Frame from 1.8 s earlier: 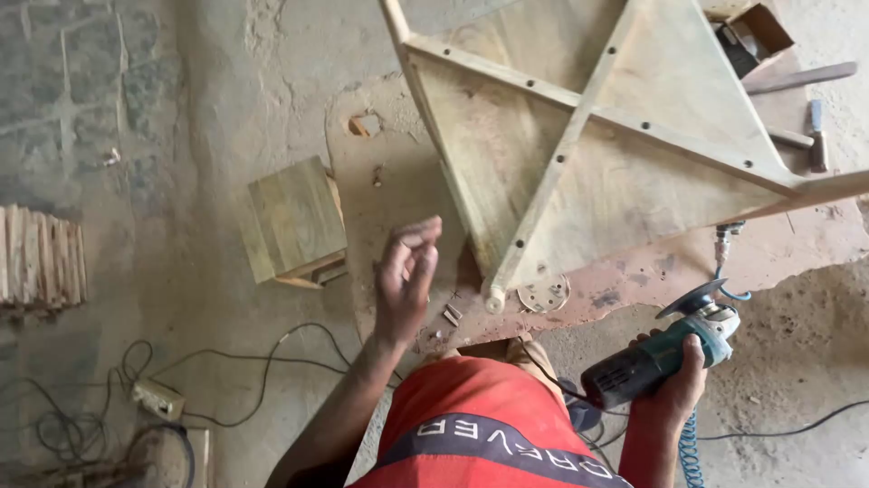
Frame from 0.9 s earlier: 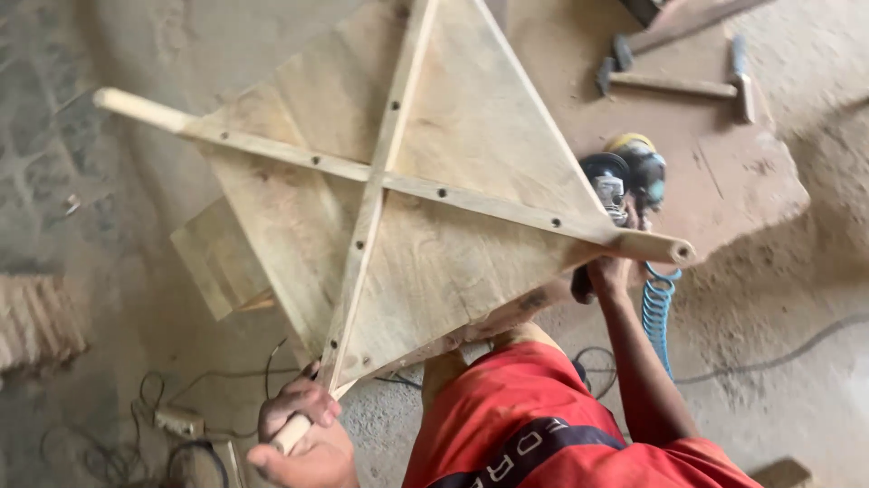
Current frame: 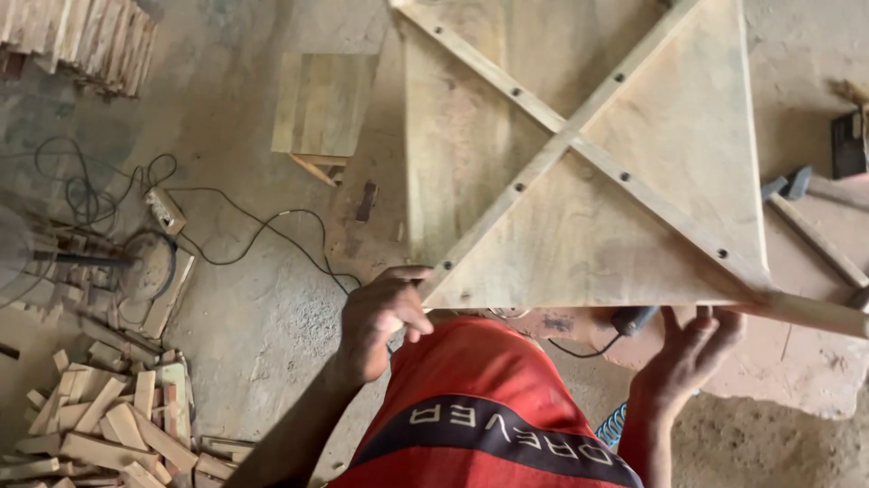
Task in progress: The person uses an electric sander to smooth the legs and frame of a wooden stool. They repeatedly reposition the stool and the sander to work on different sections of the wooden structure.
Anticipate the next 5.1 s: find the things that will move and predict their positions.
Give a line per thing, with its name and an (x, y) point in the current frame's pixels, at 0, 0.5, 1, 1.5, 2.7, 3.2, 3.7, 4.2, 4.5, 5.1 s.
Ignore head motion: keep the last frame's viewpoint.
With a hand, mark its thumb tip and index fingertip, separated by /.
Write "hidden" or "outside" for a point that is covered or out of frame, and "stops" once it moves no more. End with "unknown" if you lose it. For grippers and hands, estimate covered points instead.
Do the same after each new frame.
wooden stool with X-shaped brace: (570, 142) (566, 198) (530, 111) (554, 83) (557, 82) (546, 89) (547, 99) (461, 155) stops
teal electric sander with black disc: (633, 320) (633, 320) (633, 320) (633, 320) (633, 320) (633, 320) (616, 296) (633, 311) (597, 359) (509, 342)
left hand: (376, 314)/(420, 330) (484, 424)/(480, 413) (466, 285)/(476, 231) (323, 142)/(339, 153) (346, 161)/(354, 172) (327, 157)/(334, 167) (369, 169)/(373, 160) (333, 215)/(338, 202) (423, 296)/(433, 286) (405, 365)/(453, 327)
right hand: (706, 328)/(739, 295) (701, 303)/(755, 290) (779, 230)/(767, 177) (749, 322)/(721, 238) unknown

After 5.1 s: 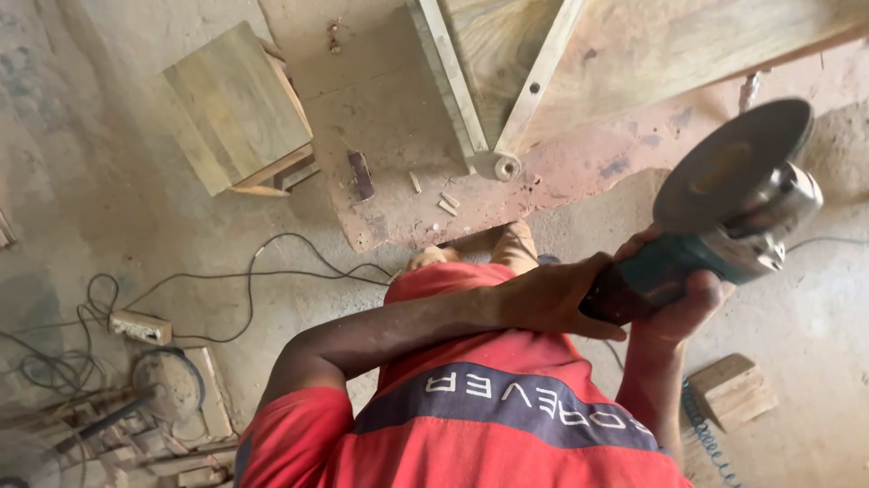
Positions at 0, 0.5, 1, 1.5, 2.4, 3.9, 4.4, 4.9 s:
teal electric sander with black disc: (699, 244) (650, 202) (650, 209) (652, 206) (651, 220) (672, 228) (636, 238) (682, 233)
left hand: (615, 340)/(618, 268) (629, 322)/(649, 275) (635, 327)/(652, 285) (639, 326)/(653, 286) (638, 337)/(654, 295) (665, 359)/(677, 323) (610, 338)/(627, 291) (646, 333)/(654, 252)
right hand: (710, 273)/(675, 229) (587, 251)/(697, 218) (589, 256)/(703, 225) (590, 256)/(702, 222) (585, 266)/(698, 230) (609, 288)/(729, 233) (565, 279)/(669, 251) (598, 262)/(700, 243)

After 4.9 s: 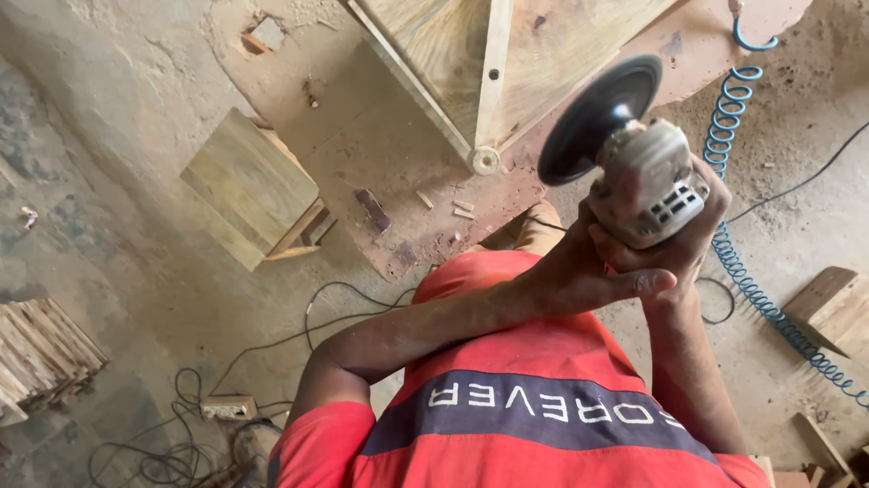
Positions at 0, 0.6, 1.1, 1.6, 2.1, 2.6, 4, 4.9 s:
teal electric sander with black disc: (635, 179) (620, 155) (625, 157) (642, 158) (632, 172) (635, 182) (701, 110) (718, 91)
left hand: (664, 284)/(648, 194) (660, 254)/(640, 182) (663, 257)/(629, 177) (663, 265)/(624, 171) (662, 290)/(645, 207) (682, 299)/(691, 229) (710, 245)/(692, 174) (807, 184)/(729, 220)
right hand: (598, 224)/(696, 165) (580, 205)/(680, 150) (585, 206)/(684, 147) (592, 211)/(693, 154) (591, 228)/(697, 168) (599, 247)/(713, 161) (685, 167)/(755, 92) (730, 165)/(801, 59)

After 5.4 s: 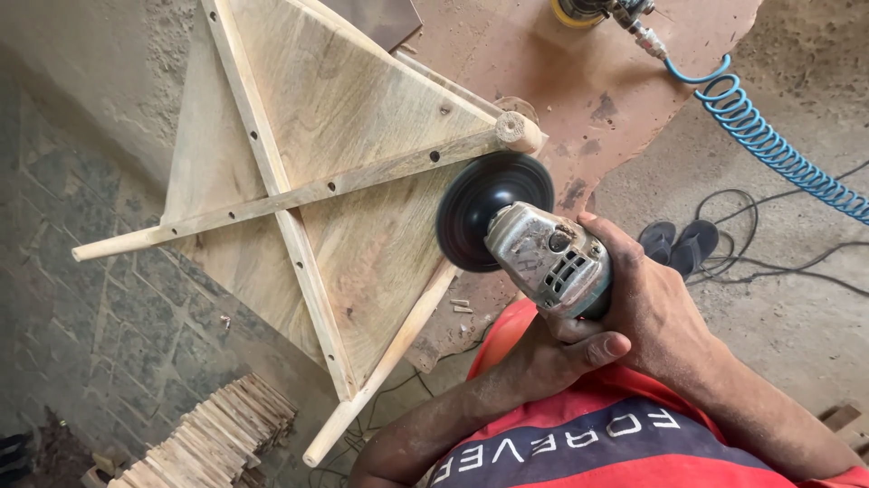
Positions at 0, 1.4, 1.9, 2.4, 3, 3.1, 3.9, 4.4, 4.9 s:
teal electric sander with black disc: (539, 252) (531, 251) (518, 252) (531, 246) (568, 271) (559, 268) (540, 245) (556, 248) (533, 245)
left hand: (617, 349)/(599, 356) (595, 326)/(572, 263) (590, 339)/(586, 284) (630, 345)/(647, 342) (646, 372)/(654, 346) (640, 368)/(641, 361) (634, 358)/(663, 342) (635, 357)/(633, 369) (606, 335)/(603, 292)
right hand: (572, 318)/(597, 215) (531, 303)/(580, 229) (540, 309)/(573, 226) (590, 324)/(577, 207) (600, 336)/(622, 235) (593, 336)/(612, 231) (573, 332)/(587, 203) (577, 326)/(608, 214) (550, 307)/(592, 216)

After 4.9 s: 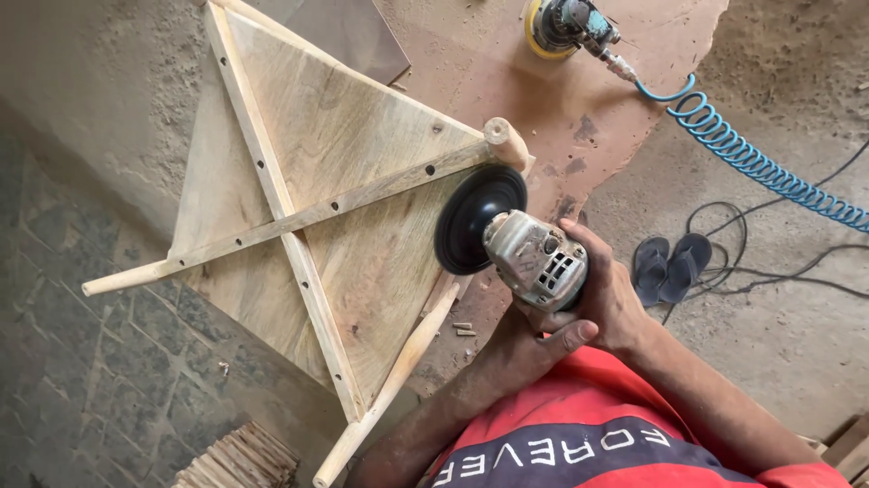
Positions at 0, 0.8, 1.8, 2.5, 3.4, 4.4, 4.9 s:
wooden stool with X-shaped brace: (310, 220) (310, 220) (310, 220) (301, 230) (361, 142) (280, 291) (281, 260)
teal electric sander with black disc: (524, 253) (536, 268) (535, 341) (588, 138) (571, 150) stops
left hand: (593, 333)/(589, 295) (587, 338)/(544, 267) (472, 447)/(465, 384) (333, 450)/(347, 397) (354, 430)/(386, 405) (418, 434)/(434, 396) (425, 384)/(432, 348)
right hand: (541, 312)/(576, 224) (528, 320)/(575, 243) (541, 356)/(569, 308) (569, 137)/(611, 80) (520, 46)/(525, 12) (451, 143)/(432, 105) (525, 342)/(473, 271)

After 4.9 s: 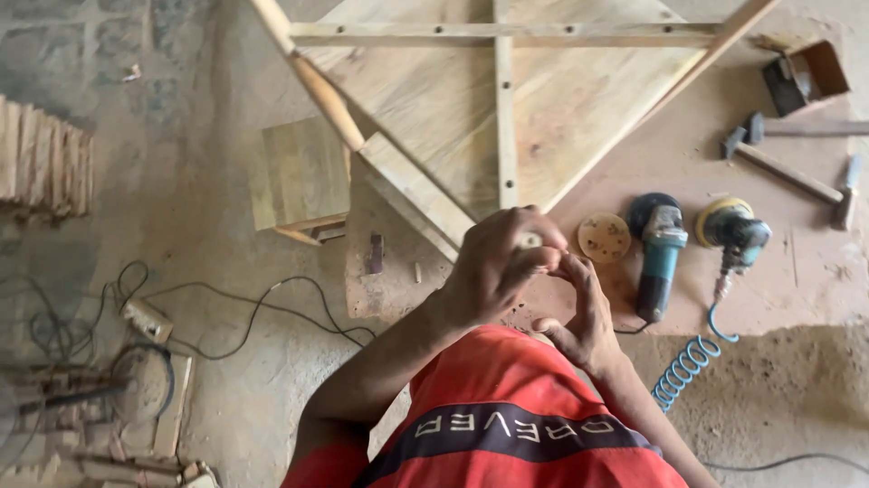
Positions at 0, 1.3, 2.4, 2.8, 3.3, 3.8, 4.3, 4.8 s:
wooden stool with X-shaped brace: (500, 61) (542, 106) (558, 124) (568, 126) (565, 125) (556, 121) (551, 121) (538, 117)
left hand: (544, 255)/(548, 246) (404, 184)/(393, 168) (426, 161)/(503, 129) (371, 154)/(422, 121) (378, 190)/(434, 174) (457, 196)/(515, 195) (437, 237)/(491, 241) (452, 215)/(506, 230)
right hand: (537, 325)/(561, 248) (640, 240)/(660, 209) (685, 226)/(686, 226) (697, 233)/(700, 222) (695, 238)/(702, 219) (681, 232)/(684, 222) (674, 232)/(681, 227) (656, 237)/(667, 224)

